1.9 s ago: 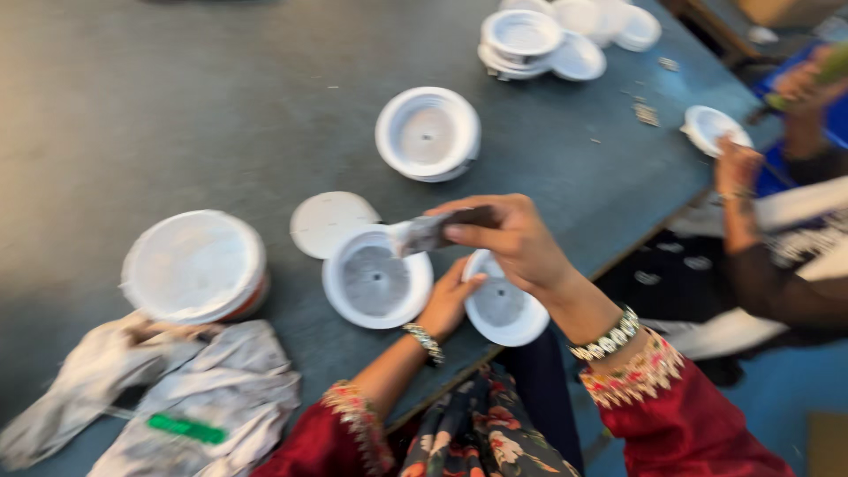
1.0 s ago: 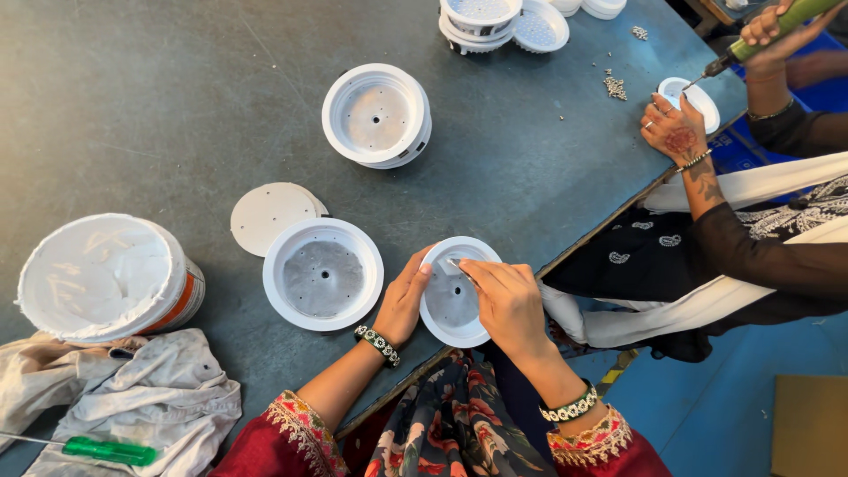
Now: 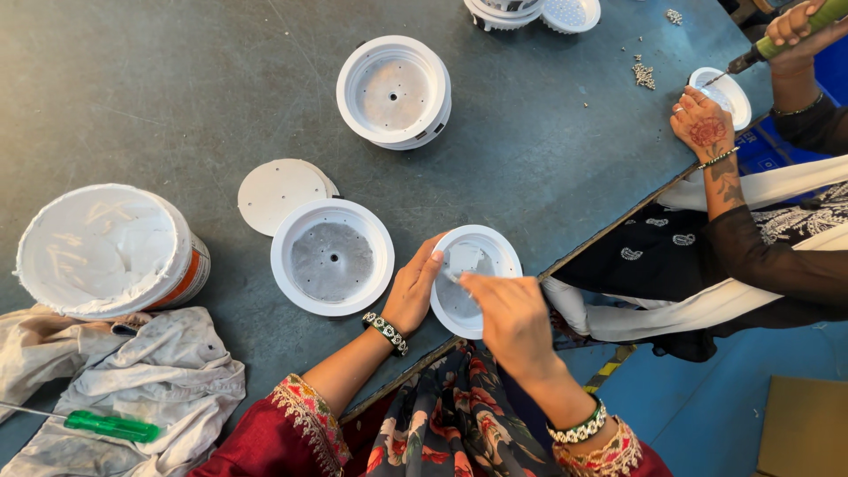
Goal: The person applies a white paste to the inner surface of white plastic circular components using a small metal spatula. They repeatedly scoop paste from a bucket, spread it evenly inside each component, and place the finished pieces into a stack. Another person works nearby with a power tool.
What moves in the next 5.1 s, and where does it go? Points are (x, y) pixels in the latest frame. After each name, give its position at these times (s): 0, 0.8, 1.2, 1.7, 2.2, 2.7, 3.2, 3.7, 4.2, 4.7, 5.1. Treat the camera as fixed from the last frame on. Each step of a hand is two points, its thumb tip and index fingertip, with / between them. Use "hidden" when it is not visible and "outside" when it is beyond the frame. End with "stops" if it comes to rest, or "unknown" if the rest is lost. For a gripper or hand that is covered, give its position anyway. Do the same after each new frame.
small metal spatula: (454, 276) (497, 291) (514, 281) (461, 263) (473, 256) (467, 261) (482, 295) (476, 270) (490, 246) (476, 245) (477, 281)
white round plastic housing: (473, 281) (473, 285) (471, 270) (464, 286) (465, 280) (463, 276) (465, 274) (465, 273) (466, 260) stops
left hand: (437, 251)/(451, 235) (433, 252)/(450, 239) (429, 254)/(423, 240) (430, 255)/(440, 243) (429, 253)/(441, 241) (428, 251)/(438, 239) (426, 249)/(438, 239) (429, 257)/(425, 248) (443, 273)/(423, 246) (438, 266)/(425, 249) (435, 263)/(424, 250)
right hand: (480, 292)/(466, 275) (521, 307)/(505, 292) (517, 284)/(510, 269) (481, 281)/(468, 262) (491, 269)/(483, 254) (490, 277)/(477, 262) (502, 308)/(487, 294) (497, 284)/(481, 271) (505, 263)/(497, 246) (496, 261)/(482, 247) (494, 297)/(485, 275)

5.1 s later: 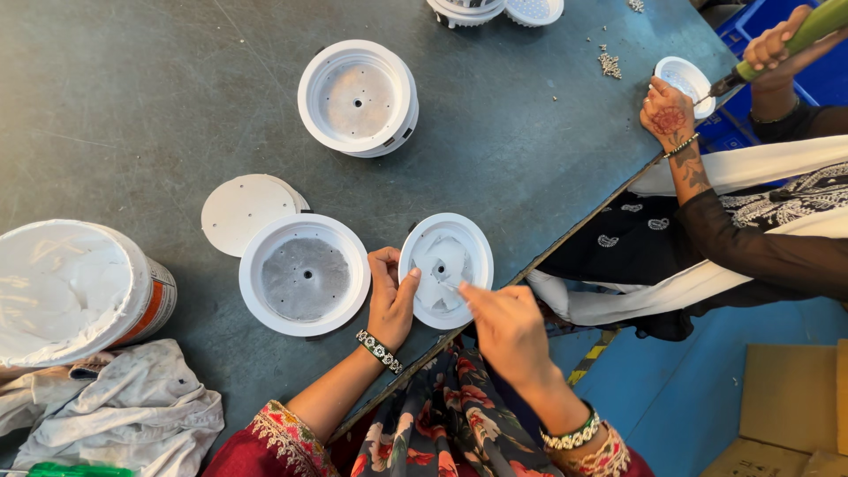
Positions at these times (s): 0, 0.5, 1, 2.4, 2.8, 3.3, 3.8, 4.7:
small metal spatula: (456, 289) (446, 289) (504, 284) (525, 313) (522, 303) (519, 308) (509, 306) (451, 321)
thin perforated metal disc: (249, 215) (249, 215) (249, 215) (291, 174) (304, 171) (303, 180) (304, 184) (392, 361)
left hand: (415, 271)/(403, 258) (413, 267)/(401, 255) (431, 281)/(413, 241) (285, 173)/(255, 154) (288, 154)/(284, 134) (267, 170)/(260, 155) (287, 193)/(269, 178) (328, 347)/(397, 320)
right hand: (473, 304)/(463, 283) (453, 312)/(442, 293) (511, 288)/(506, 273) (540, 315)/(534, 306) (539, 307)/(534, 296) (533, 307)/(528, 296) (525, 305)/(519, 296) (471, 322)/(453, 301)

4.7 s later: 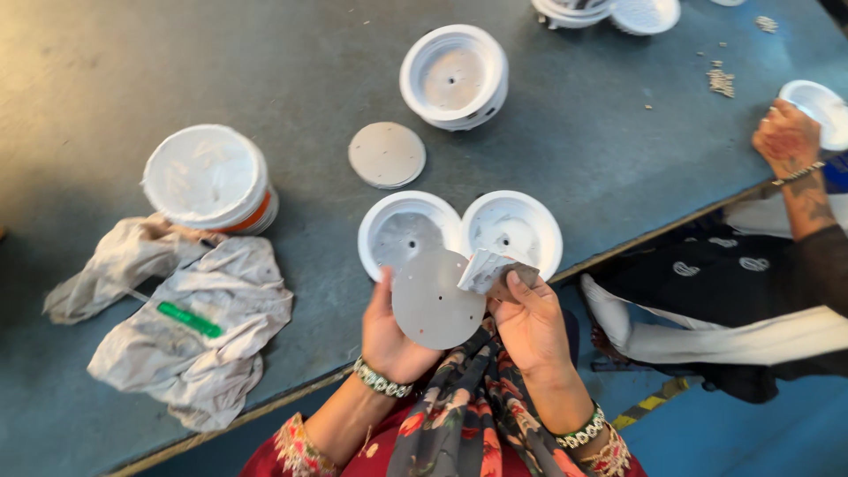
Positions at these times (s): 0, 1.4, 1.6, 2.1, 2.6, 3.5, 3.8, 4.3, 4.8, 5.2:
small metal spatula: (497, 273) hidden (395, 228) (190, 170) (188, 161) (285, 239) (294, 261) (306, 246) (346, 217) (313, 225)
thin perforated metal disc: (439, 299) (370, 266) (348, 258) (367, 243) (333, 227) (324, 231) (321, 231) (320, 239) (315, 240) (328, 241)
left hand: (387, 270)/(448, 262) (323, 228)/(378, 209) (303, 217)/(377, 200) (329, 210)/(375, 209) (280, 195)/(346, 176) (276, 212)/(322, 187) (269, 208)/(317, 178) (276, 227)/(328, 181) (279, 246)/(330, 180) (295, 245)/(335, 183)
right hand: (515, 275)/(501, 256) (516, 310)/(512, 294) (442, 238)/(425, 220) (190, 176)/(186, 167) (205, 160)/(188, 156) (326, 266)/(287, 254) (343, 273)/(302, 259) (333, 271)/(311, 248) (342, 217)/(342, 201) (321, 235)/(313, 215)

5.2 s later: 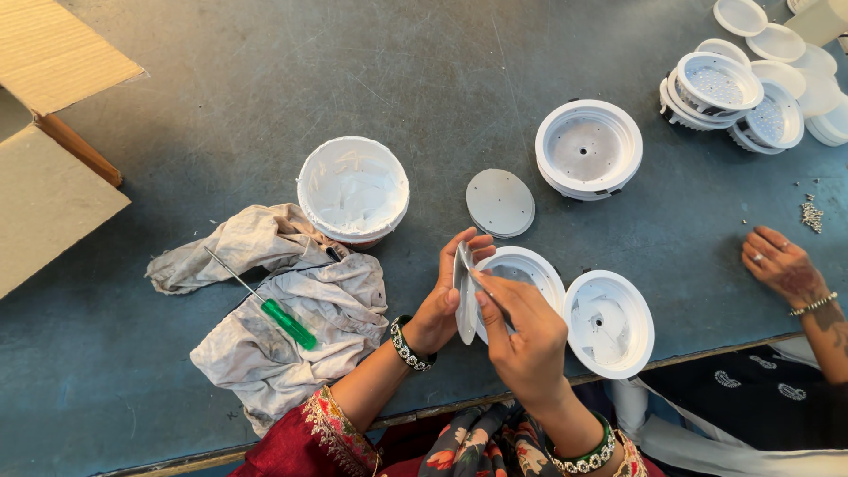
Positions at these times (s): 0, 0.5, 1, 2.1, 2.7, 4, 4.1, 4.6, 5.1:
small metal spatula: (477, 282) (457, 293) (438, 326) (473, 266) (447, 273) (458, 303) (460, 319) (483, 317) (466, 280)
thin perforated metal disc: (465, 291) (456, 287) (443, 277) (450, 284) (448, 285) (450, 283) (445, 280) (443, 279) (449, 290)
left hand: (449, 295)/(471, 230) (423, 269)/(469, 230) (406, 248)/(454, 226) (418, 270)/(471, 227) (411, 266)/(466, 225) (415, 258)/(470, 228) (410, 254)/(465, 227) (407, 254)/(460, 223) (418, 275)/(464, 229)
right hand: (482, 294)/(480, 273) (465, 318)/(462, 294) (459, 357)/(449, 335) (499, 290)/(488, 266) (462, 300)/(455, 278) (483, 334)/(472, 312) (483, 346)/(472, 325) (510, 338)/(502, 317) (469, 312)/(468, 287)

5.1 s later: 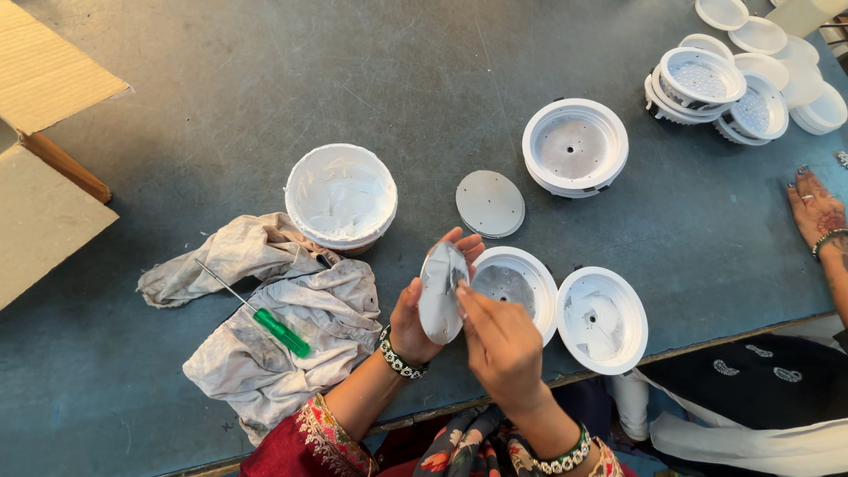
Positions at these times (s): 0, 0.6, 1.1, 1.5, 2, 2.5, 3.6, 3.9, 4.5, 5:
small metal spatula: (460, 282) (464, 263) (476, 291) (479, 281) (483, 314) (487, 285) (724, 418) (753, 455) (744, 440) (720, 428)
white round plastic housing: (602, 321) (602, 321) (602, 321) (602, 321) (602, 321) (602, 321) (602, 321) (617, 325) (691, 306) outside
thin perforated metal disc: (444, 293) (442, 288) (439, 285) (441, 288) (439, 289) (440, 291) (613, 332) (625, 325) (668, 301) (805, 224)
left hand: (411, 279)/(457, 232) (403, 252)/(471, 237) (401, 252)/(461, 234) (404, 256)/(464, 235) (403, 261)/(459, 237) (400, 264)/(460, 235) (612, 361)/(614, 285) (635, 363)/(643, 290) (629, 324)/(631, 322) (643, 283)/(647, 258)
right hand: (464, 314)/(462, 290) (490, 287)/(470, 268) (499, 315)/(482, 296) (504, 301)/(492, 281) (508, 339)/(492, 316) (500, 315)/(493, 292) (734, 425)/(736, 412) (764, 467)/(764, 451) (758, 452)/(752, 437) (738, 442)/(730, 431)

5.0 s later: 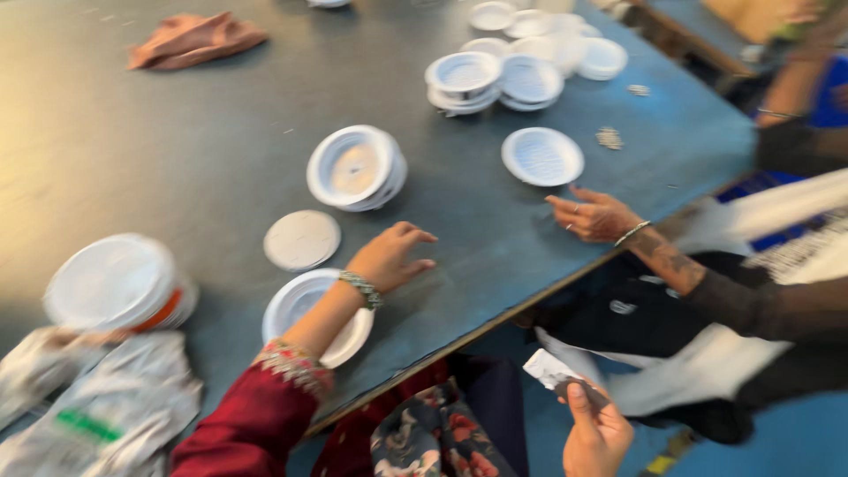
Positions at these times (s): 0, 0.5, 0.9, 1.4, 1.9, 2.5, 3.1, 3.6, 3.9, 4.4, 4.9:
small metal spatula: (562, 378) (376, 328) outside (13, 296) (33, 301) outside (5, 324) (115, 269) (220, 277) (231, 324) (246, 326)
white round plastic housing: (315, 318) (308, 329) (291, 334) (303, 330) (305, 331) (305, 332) (310, 335) (305, 335) (295, 335) (288, 339) (290, 342)
left hand: (431, 266)/(431, 241) (270, 317)/(272, 305) (250, 307)/(261, 293) (261, 306)/(273, 294) (263, 306)/(274, 293) (263, 307)/(276, 287) (269, 304)/(279, 298) (267, 302)/(277, 289) (254, 300)/(273, 292) (245, 304)/(274, 293) (245, 305)/(275, 295)
right hand: (576, 385)/(574, 377) (389, 336)/(385, 316) (27, 275)/outside (69, 290)/(76, 292) (46, 284)/(28, 295) (7, 297)/outside (35, 305)/(10, 310) (116, 262)/(116, 258) (228, 279)/(225, 268) (244, 348)/(227, 327) (265, 345)/(249, 325)

